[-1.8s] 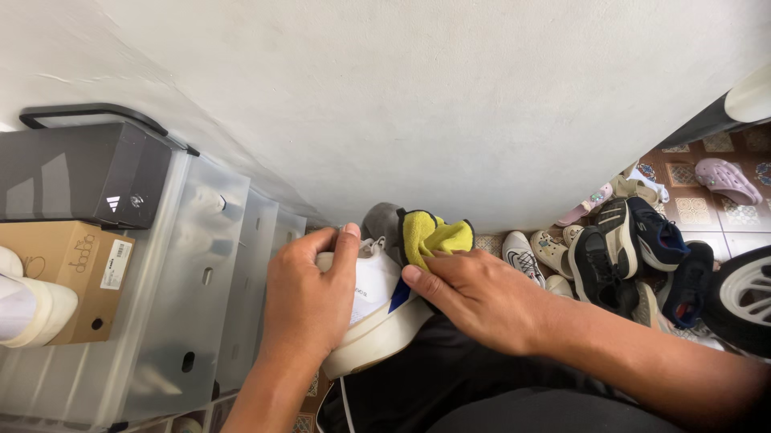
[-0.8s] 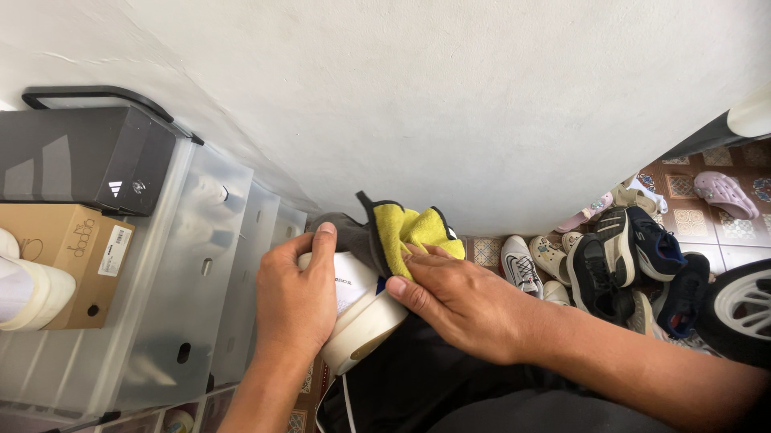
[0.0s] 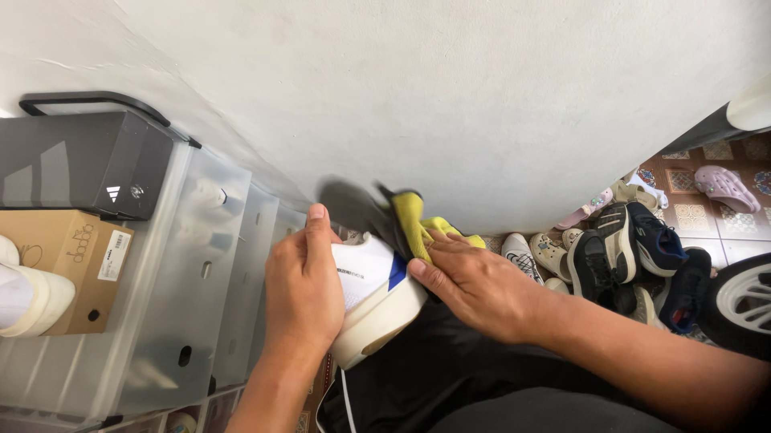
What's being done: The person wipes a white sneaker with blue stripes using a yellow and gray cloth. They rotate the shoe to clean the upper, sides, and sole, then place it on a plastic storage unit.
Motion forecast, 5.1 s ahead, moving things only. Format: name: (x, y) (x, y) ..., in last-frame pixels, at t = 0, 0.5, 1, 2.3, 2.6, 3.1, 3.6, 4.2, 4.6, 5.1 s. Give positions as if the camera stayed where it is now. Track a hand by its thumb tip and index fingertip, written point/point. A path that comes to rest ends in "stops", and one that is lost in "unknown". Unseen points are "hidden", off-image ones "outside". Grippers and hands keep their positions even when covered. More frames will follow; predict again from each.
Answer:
white sneaker with blue stripes: (379, 291) (369, 297) (396, 292) (376, 311) (427, 308) (409, 303) (433, 298) (429, 298) (429, 275) (431, 273)
yellow and gray cloth: (407, 226) (402, 237) (428, 225) (395, 226) (422, 228) (438, 232) (429, 222) (446, 243) (435, 222) (450, 223)
left hand: (319, 204)/(341, 259) (300, 206)/(333, 271) (333, 204)/(358, 258) (336, 221)/(352, 277) (434, 262)/(408, 284) (409, 259)/(384, 266) (418, 259)/(405, 231) (425, 267)/(404, 240) (419, 248)/(404, 217) (422, 254)/(418, 215)
right hand: (407, 265)/(418, 253) (391, 276)/(398, 261) (440, 249)/(448, 242) (395, 269)/(384, 240) (440, 233)/(438, 224) (442, 268)/(448, 239) (433, 251)/(456, 262) (441, 308)/(458, 284) (442, 281)/(441, 224) (446, 288)/(465, 245)

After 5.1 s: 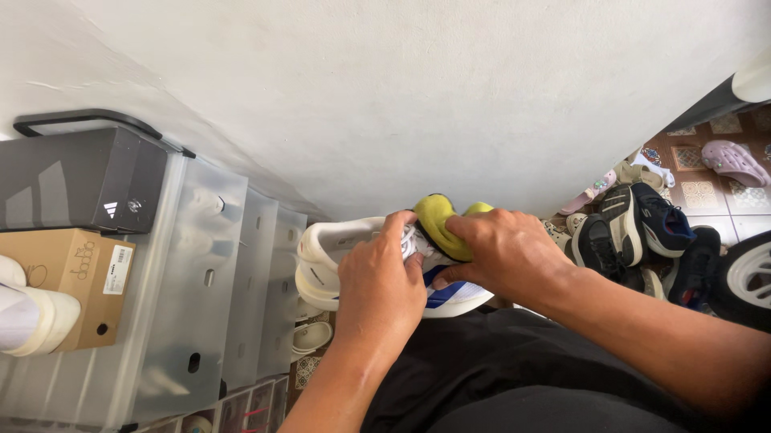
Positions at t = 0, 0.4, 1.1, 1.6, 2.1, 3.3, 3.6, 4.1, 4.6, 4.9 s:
white sneaker with blue stripes: (428, 277) (419, 281) (429, 274) (418, 282) (437, 258) (414, 332) (424, 311) (392, 331) (379, 322) (396, 305)
yellow and gray cloth: (446, 224) (447, 220) (441, 220) (445, 218) (525, 219) (414, 210) (388, 181) (340, 193) (329, 198) (321, 185)
left hand: (418, 257)/(411, 219) (405, 259)/(398, 230) (418, 258)/(406, 233) (404, 264)/(388, 226) (398, 250)/(402, 207) (329, 197)/(379, 209) (315, 210)/(381, 201) (271, 240)/(363, 211) (241, 234)/(337, 197) (259, 218)/(349, 213)
right hand: (444, 290)/(462, 246) (426, 270)/(433, 237) (448, 250)/(432, 225) (435, 276)/(414, 238) (520, 215)/(505, 229) (386, 277)/(394, 202) (378, 205)/(390, 165) (355, 224)/(368, 190) (342, 249)/(351, 193) (326, 236)/(338, 166)

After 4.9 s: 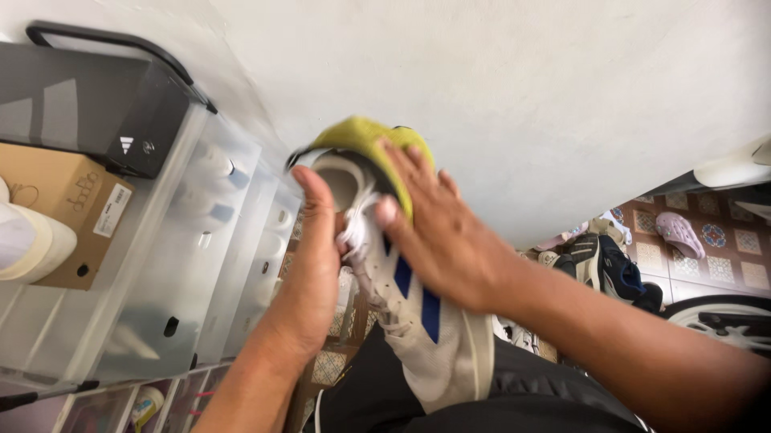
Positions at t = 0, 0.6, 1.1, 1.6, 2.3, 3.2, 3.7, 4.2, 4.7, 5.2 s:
white sneaker with blue stripes: (416, 289) (439, 269) (443, 283) (448, 276) (373, 238) (429, 223) (446, 198) (470, 247) (503, 216) (427, 224)
yellow and gray cloth: (371, 150) (419, 170) (409, 115) (402, 124) (525, 290) (557, 350) (494, 138) (519, 276) (528, 249) (490, 140)
left hand: (302, 168)/(375, 188) (341, 159)/(379, 154) (342, 160)/(406, 148) (351, 166)/(440, 186) (330, 190)/(356, 203) (310, 103)/(361, 124) (427, 159)/(472, 176) (462, 165)/(440, 238) (505, 100)/(490, 189) (352, 52)/(365, 172)
right hand: (375, 202)/(384, 136) (391, 104)/(392, 105) (419, 157)/(396, 103) (398, 120)/(374, 143) (570, 219)/(522, 209) (540, 255)/(499, 281) (494, 146)/(481, 172) (475, 156)/(481, 239) (541, 193)/(505, 231) (501, 215)/(479, 251)

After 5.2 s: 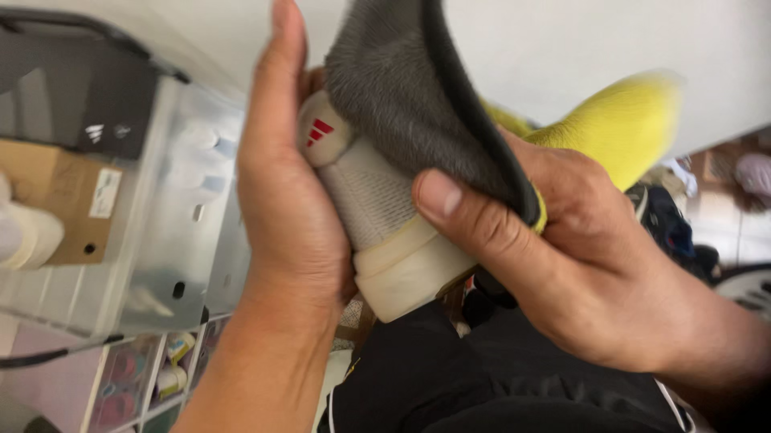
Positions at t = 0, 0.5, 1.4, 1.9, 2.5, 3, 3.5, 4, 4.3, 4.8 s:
white sneaker with blue stripes: (385, 210) (127, 328) (377, 252) (352, 269) (354, 279) (355, 284) (362, 291) (364, 293) (362, 305) (372, 337)
yellow and gray cloth: (464, 114) (248, 149) (422, 186) (373, 198) (407, 197) (396, 198) (407, 194) (438, 159) (410, 204) (400, 226)
left hand: (284, 33)/(319, 159) outside/(30, 289) (302, 185)/(337, 220) (293, 227)/(317, 227) (303, 231)/(322, 244) (302, 233)/(324, 242) (321, 234)/(336, 264) (346, 275)/(334, 301) (332, 268)/(312, 287) (303, 310)/(363, 306)
right hand: (472, 197)/(460, 232) (282, 230)/(289, 214) (416, 200)/(433, 180) (340, 226)/(359, 204) (376, 252)/(378, 223) (360, 238)/(365, 205) (362, 226)/(367, 208) (448, 118)/(465, 151) (434, 204)/(443, 210) (428, 188)/(404, 211)

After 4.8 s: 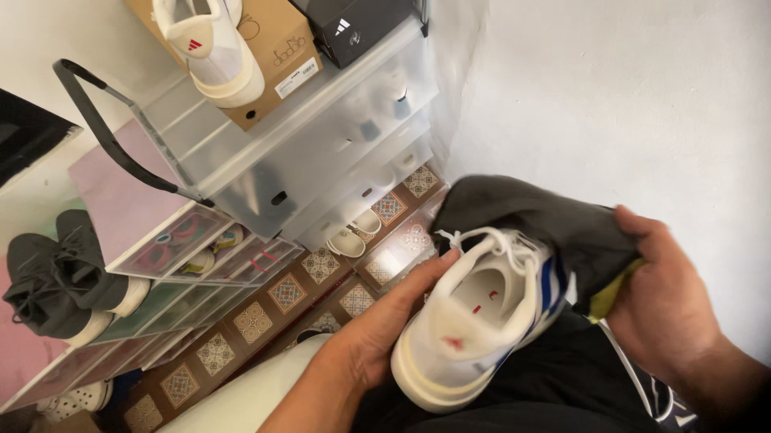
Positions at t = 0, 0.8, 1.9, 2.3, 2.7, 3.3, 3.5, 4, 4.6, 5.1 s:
white sneaker with blue stripes: (488, 313) (372, 258) (327, 224) (402, 236) (362, 238) (329, 184) (329, 273) (288, 107) (315, 109) (299, 103)
yellow and gray cloth: (560, 235) (359, 75) (467, 155) (333, 95) (339, 152) (384, 116) (302, 134) (543, 148) (435, 163) (405, 151)
left hand: (444, 252)/(480, 281) (318, 224)/(317, 193) (280, 195)/(312, 184) (337, 190)/(368, 179) (309, 186)/(312, 147) (253, 164)/(271, 120) (240, 155)/(254, 112) (243, 87)/(232, 74) (278, 96)/(243, 61) (251, 90)/(221, 54)
right hand: (627, 220)/(571, 224) (408, 42)/(387, 44) (618, 112)/(532, 104) (344, 141)/(346, 67) (373, 183)/(372, 162) (353, 154)/(350, 106) (350, 291)/(321, 227) (606, 103)/(536, 106) (401, 103)/(427, 100) (355, 140)/(386, 80)

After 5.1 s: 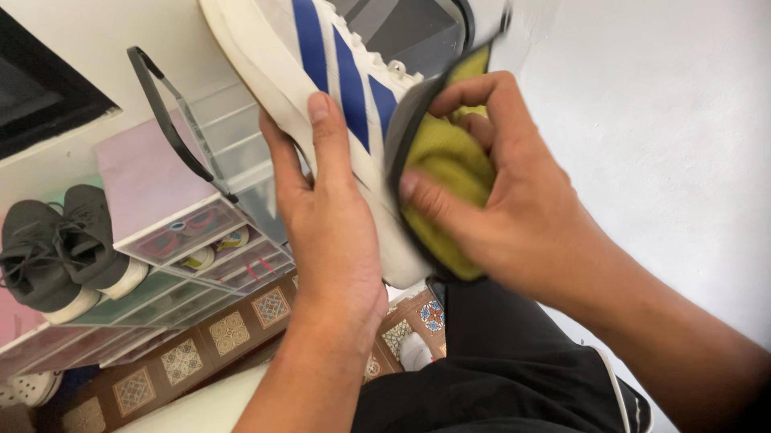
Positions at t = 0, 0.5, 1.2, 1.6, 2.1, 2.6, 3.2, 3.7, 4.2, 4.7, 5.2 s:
white sneaker with blue stripes: (349, 120) (354, 92) (370, 74) (380, 69) (386, 85) (361, 81) (398, 118) (380, 86) (406, 123) (408, 125) (341, 184)
yellow and gray cloth: (446, 168) (450, 178) (467, 140) (481, 148) (482, 162) (460, 157) (494, 154) (480, 162) (492, 174) (499, 151) (419, 220)
left hand: (312, 101)/(285, 74) (336, 92)/(281, 73) (334, 68)/(296, 51) (359, 76)/(312, 51) (365, 85)/(325, 61) (352, 66)/(320, 44) (408, 115)/(385, 97) (386, 84)/(373, 57) (383, 115)/(413, 104) (377, 119)/(431, 116) (310, 187)/(355, 178)
right hand: (401, 153)/(433, 103) (419, 155)/(455, 115) (435, 95)/(459, 77) (444, 90)/(467, 82) (435, 110)/(462, 87) (399, 132)/(423, 87) (445, 112)/(450, 89) (442, 126)/(452, 81) (438, 114)/(435, 95) (452, 74)/(447, 69) (382, 165)/(390, 134)

